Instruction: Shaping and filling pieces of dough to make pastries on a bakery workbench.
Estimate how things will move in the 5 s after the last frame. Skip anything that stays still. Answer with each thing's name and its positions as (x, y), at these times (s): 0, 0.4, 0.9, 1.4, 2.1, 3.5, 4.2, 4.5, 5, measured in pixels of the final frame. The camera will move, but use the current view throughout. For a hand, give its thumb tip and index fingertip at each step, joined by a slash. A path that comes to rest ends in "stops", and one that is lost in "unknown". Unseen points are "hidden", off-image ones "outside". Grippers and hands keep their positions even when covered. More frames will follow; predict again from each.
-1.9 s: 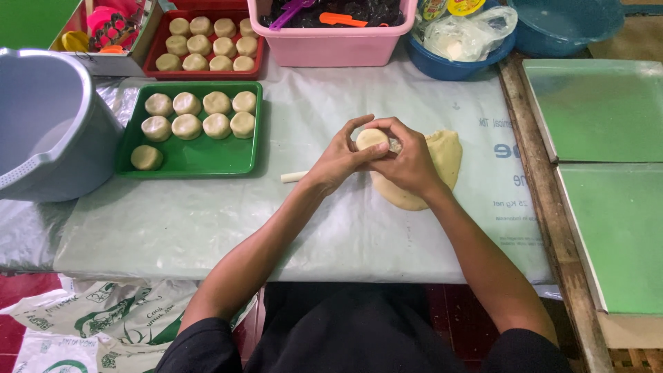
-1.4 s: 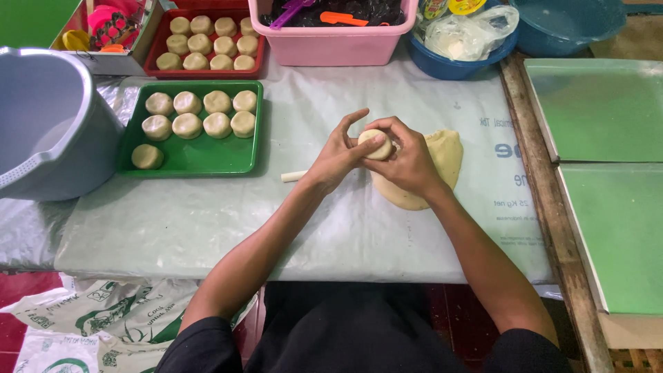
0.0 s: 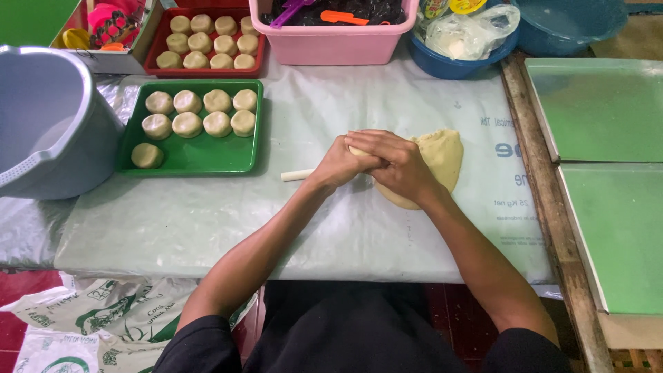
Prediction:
round dough pastry: (360, 151) (361, 148) (361, 144) (362, 144) (359, 142) (363, 142) (368, 138) (367, 142) (394, 114)
left hand: (384, 161)/(378, 157) (387, 160)/(382, 154) (388, 155)/(378, 149) (390, 155)/(379, 147) (389, 158)/(380, 145) (391, 156)/(381, 142) (383, 140)/(366, 117) (382, 146)/(362, 115) (380, 141)/(348, 110)
right hand: (353, 159)/(348, 139) (354, 160)/(349, 132) (359, 155)/(354, 129) (362, 155)/(358, 126) (359, 159)/(349, 134) (364, 155)/(361, 119) (359, 154)/(368, 126) (362, 160)/(358, 126) (384, 126)/(388, 93)

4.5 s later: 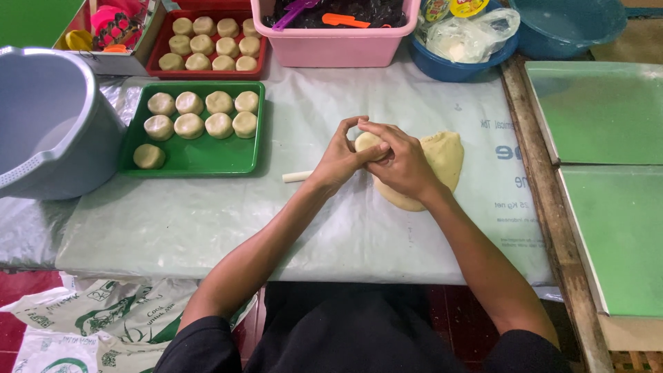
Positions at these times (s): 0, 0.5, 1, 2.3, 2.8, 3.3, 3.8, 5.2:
round dough pastry: (369, 144) (397, 116) (244, 118) (174, 152) (182, 152) stops
left hand: (383, 147)/(364, 117) (381, 142)/(350, 112) (388, 169)/(381, 145) (392, 174)/(386, 154) (385, 173)/(383, 168) (391, 171)/(387, 165) (444, 165)/(433, 132) (452, 171)/(430, 136)
right hand: (363, 161)/(360, 127) (386, 127)/(390, 95) (242, 142)/(211, 105) (182, 154)/(155, 157) (225, 140)/(189, 133) (447, 111)/(440, 101) (446, 127)/(449, 131) (488, 81)/(475, 120)

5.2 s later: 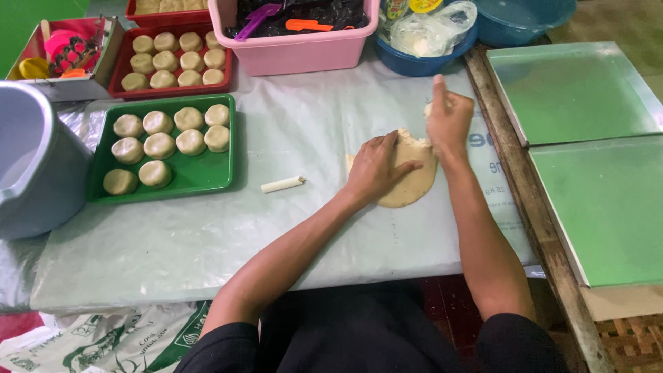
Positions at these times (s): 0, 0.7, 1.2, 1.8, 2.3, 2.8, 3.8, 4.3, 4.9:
small piece of dough: (431, 112) (413, 104) (344, 126) (331, 125) (333, 125) (345, 128) (344, 125) (329, 123) (337, 121)
left hand: (417, 166)/(395, 134) (384, 143)/(380, 108) (331, 99)/(366, 89) (348, 97)/(347, 124) (350, 107)/(345, 128) (367, 116)/(359, 136) (364, 104)/(369, 109) (347, 90)/(340, 127) (360, 98)/(347, 130)
right hand: (441, 79)/(433, 116) (440, 83)/(423, 85) (354, 133)/(349, 114) (361, 146)/(363, 141) (387, 136)/(390, 136) (401, 144)/(395, 132) (368, 124)/(362, 95) (378, 115)/(378, 100) (366, 121)/(362, 115)

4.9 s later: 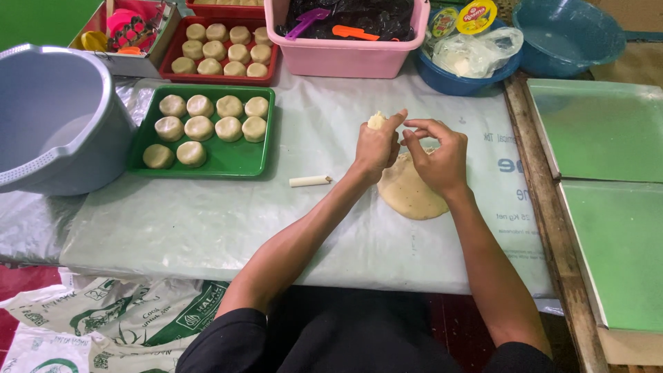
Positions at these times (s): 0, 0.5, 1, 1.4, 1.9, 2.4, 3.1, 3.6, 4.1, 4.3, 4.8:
small piece of dough: (377, 128) (405, 152) (444, 140) (474, 136) (393, 139) (388, 141) (389, 135) (398, 138) (393, 153) (390, 141) (399, 135)
left hand: (403, 109)/(386, 138) (387, 108)/(416, 133) (402, 116)/(435, 139) (393, 119)/(416, 135) (382, 108)/(416, 116) (407, 123)/(419, 120) (414, 115)/(397, 149) (413, 141)/(416, 123) (399, 145)/(408, 147) (410, 132)/(404, 150) (422, 134)/(409, 156)
right hand: (406, 132)/(403, 126) (385, 142)/(392, 119) (422, 116)/(423, 137) (460, 104)/(451, 150) (411, 138)/(393, 121) (392, 144)/(408, 103) (425, 120)/(418, 116) (436, 117)/(428, 115) (439, 120)/(425, 121) (436, 122)/(422, 124) (432, 120)/(419, 122)

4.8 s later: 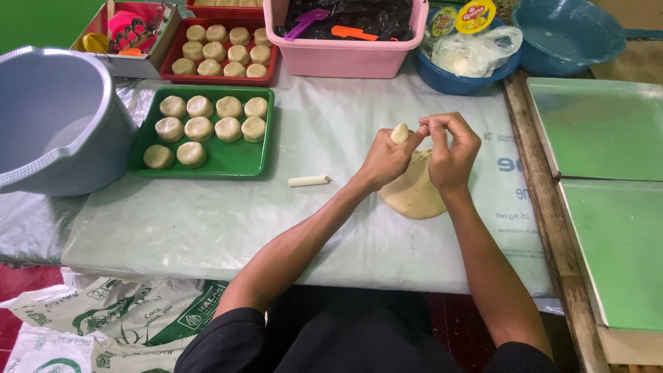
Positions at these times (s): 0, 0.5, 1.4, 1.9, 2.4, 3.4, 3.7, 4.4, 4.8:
small piece of dough: (399, 136) (397, 141) (399, 149) (403, 143) (397, 153) (397, 145) (395, 146) (425, 150) (446, 148)
left hand: (421, 134)/(409, 157) (407, 143)/(400, 154) (407, 158)/(398, 161) (413, 142)/(402, 157) (405, 131)/(406, 161) (396, 129)/(404, 146) (388, 112)/(404, 143) (379, 106)/(434, 136) (389, 112)/(426, 124)
right hand: (432, 120)/(419, 122) (398, 138)/(397, 129) (402, 147)/(400, 138) (409, 126)/(406, 119) (412, 156)/(414, 148) (425, 116)/(423, 114) (429, 115)/(424, 114) (401, 127)/(402, 141) (447, 112)/(428, 152)

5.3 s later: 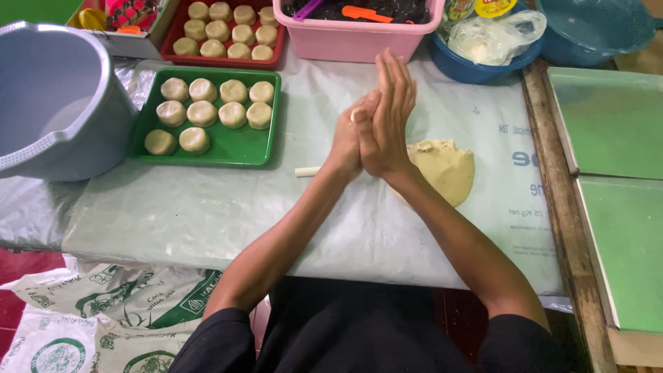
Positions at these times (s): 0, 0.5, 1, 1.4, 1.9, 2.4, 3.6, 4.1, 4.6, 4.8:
small piece of dough: (358, 118) (333, 110) (360, 132) (412, 118) (347, 142) (360, 130) (395, 136) (405, 139) (372, 131) (409, 146)
left hand: (375, 96)/(388, 83) (342, 74)/(342, 120) (324, 81)/(372, 110) (340, 81)/(392, 125) (313, 84)/(372, 86) (323, 100)/(359, 77) (390, 168)/(383, 84) (418, 173)/(399, 88) (380, 130)/(355, 73) (415, 178)/(404, 100)
right hand: (363, 109)/(380, 59) (361, 122)/(363, 87) (343, 128)/(347, 95) (387, 90)/(397, 123) (331, 155)/(334, 127) (370, 116)/(364, 87) (400, 135)/(404, 83) (451, 95)/(401, 63) (420, 108)/(382, 75) (442, 94)/(411, 67)

